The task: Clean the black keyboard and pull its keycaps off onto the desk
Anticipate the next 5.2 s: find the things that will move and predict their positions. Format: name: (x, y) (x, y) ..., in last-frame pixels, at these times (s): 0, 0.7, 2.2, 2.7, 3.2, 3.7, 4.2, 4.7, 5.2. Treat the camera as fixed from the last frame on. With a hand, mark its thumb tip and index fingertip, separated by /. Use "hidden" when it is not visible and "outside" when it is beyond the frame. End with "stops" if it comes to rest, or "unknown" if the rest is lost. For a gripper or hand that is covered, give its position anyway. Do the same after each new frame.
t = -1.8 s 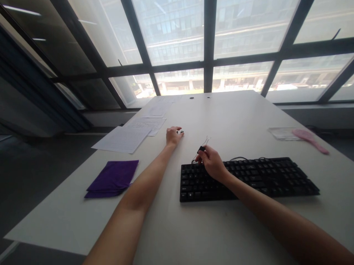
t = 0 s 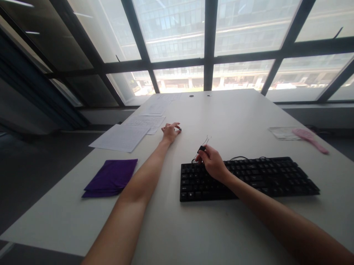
wire keycap puller with black handle: (201, 148) (202, 149) (202, 148) (201, 151) (196, 155) (202, 156) (206, 151) (206, 149) (209, 148)
left hand: (179, 131)/(180, 124) (180, 133)/(182, 125) (176, 133)/(176, 124) (176, 130)/(179, 125) (192, 159)/(200, 157) (199, 167)/(201, 166) (203, 165)/(204, 159) (199, 164)/(202, 156) (197, 159)/(198, 156)
right hand: (198, 151)/(199, 155) (199, 151)/(199, 155) (199, 151)/(200, 155) (199, 154)/(199, 159) (197, 158)/(196, 162) (200, 158)/(201, 164) (204, 151)/(204, 156) (203, 151)/(203, 154) (205, 149)/(206, 153)

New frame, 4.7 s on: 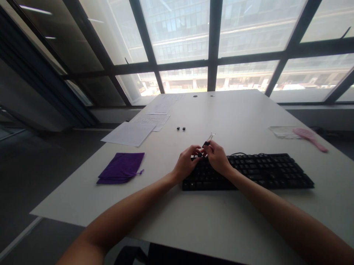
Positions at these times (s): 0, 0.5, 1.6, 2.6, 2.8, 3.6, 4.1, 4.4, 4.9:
wire keycap puller with black handle: (207, 144) (209, 142) (209, 142) (208, 142) (208, 142) (212, 142) (207, 145) (204, 148) (205, 151)
black keycap: (199, 155) (198, 151) (187, 132) (186, 129) stops
left hand: (200, 157)/(203, 150) (198, 152)/(200, 150) (186, 133)/(188, 132) (186, 129)/(187, 128) (186, 129)/(187, 128) (198, 141)/(203, 141) (196, 153)/(203, 153) (195, 153)/(202, 155) (204, 159)/(204, 159)
right hand: (204, 146)/(204, 149) (206, 143)/(206, 148) (206, 143)/(206, 148) (205, 143)/(206, 148) (205, 143)/(205, 148) (209, 142)/(208, 147) (205, 146)/(206, 152) (203, 150)/(204, 154) (205, 153)/(206, 157)

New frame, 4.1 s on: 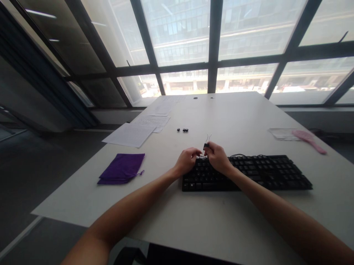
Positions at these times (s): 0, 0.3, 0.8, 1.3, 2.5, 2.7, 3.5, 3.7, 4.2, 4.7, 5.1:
black keycap: hidden hidden hidden hidden (206, 155) (206, 155) (187, 143) (189, 142) (190, 131) stops
left hand: (195, 154)/(203, 155) (195, 154)/(202, 156) (203, 161)/(204, 161) (206, 160)/(206, 159) (205, 158)/(209, 153) (203, 157)/(209, 153) (188, 144)/(189, 143) (189, 143)/(190, 142) (191, 133)/(192, 131) (190, 131)/(190, 129) (189, 131)/(190, 129)

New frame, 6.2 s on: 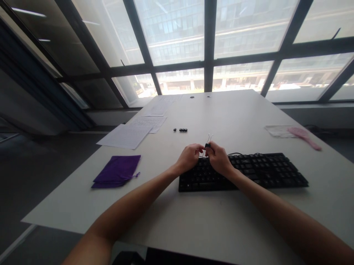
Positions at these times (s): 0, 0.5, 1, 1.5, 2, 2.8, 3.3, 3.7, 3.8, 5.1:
wire keycap puller with black handle: (207, 146) (205, 146) (203, 153) (204, 153) (209, 149) (211, 144) stops
black keycap: hidden hidden hidden hidden hidden (204, 155) (197, 145) (188, 139) (189, 136) (188, 129)
left hand: (199, 150)/(205, 151) (199, 154)/(206, 157) (198, 157)/(203, 160) (199, 157)/(202, 160) (206, 160)/(207, 158) (205, 157)/(208, 154) (198, 148)/(199, 145) (188, 141)/(189, 139) (189, 138)/(190, 136) (188, 131)/(189, 128)
right hand: (207, 148)/(207, 153) (205, 148)/(206, 153) (204, 156)/(204, 160) (205, 155)/(205, 160) (207, 152)/(207, 156) (208, 146)/(208, 149) stops

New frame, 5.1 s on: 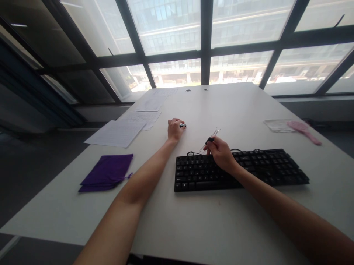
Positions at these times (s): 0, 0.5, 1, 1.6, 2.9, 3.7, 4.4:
wire keycap puller with black handle: (210, 140) (215, 139) (210, 140) (201, 151) (209, 141) stops
black keycap: hidden hidden hidden hidden (203, 155) (190, 132) (190, 127)
left hand: (184, 127)/(185, 124) (202, 152)/(211, 145) (195, 155)/(205, 152) (199, 158)/(203, 158) (202, 157)/(206, 153) (191, 134)/(192, 133) (190, 127)/(191, 125)
right hand: (207, 142)/(208, 146) (212, 139)/(212, 145) (207, 141)/(208, 145) (202, 153)/(203, 157) (206, 144)/(206, 147) (208, 141)/(208, 145) (207, 141)/(208, 145)

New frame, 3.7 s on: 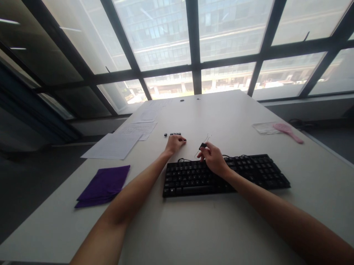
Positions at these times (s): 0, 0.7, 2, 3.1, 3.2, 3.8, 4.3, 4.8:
wire keycap puller with black handle: (203, 146) (202, 145) (207, 143) (204, 152) (205, 152) (208, 148) (209, 146) (211, 145)
black keycap: hidden hidden hidden hidden hidden (201, 158) (202, 159) (192, 151)
left hand: (185, 142)/(186, 140) (185, 135)/(186, 133) (197, 159)/(205, 153) (202, 163)/(203, 162) (203, 163)/(204, 161) (203, 161)/(205, 156) (201, 162)/(206, 157) (193, 153)/(195, 149)
right hand: (200, 147)/(200, 151) (199, 147)/(200, 151) (205, 146)/(206, 150) (204, 154)/(204, 159) (204, 154)/(205, 159) (206, 150)/(205, 154) (205, 149)/(206, 152) (207, 146)/(209, 149)

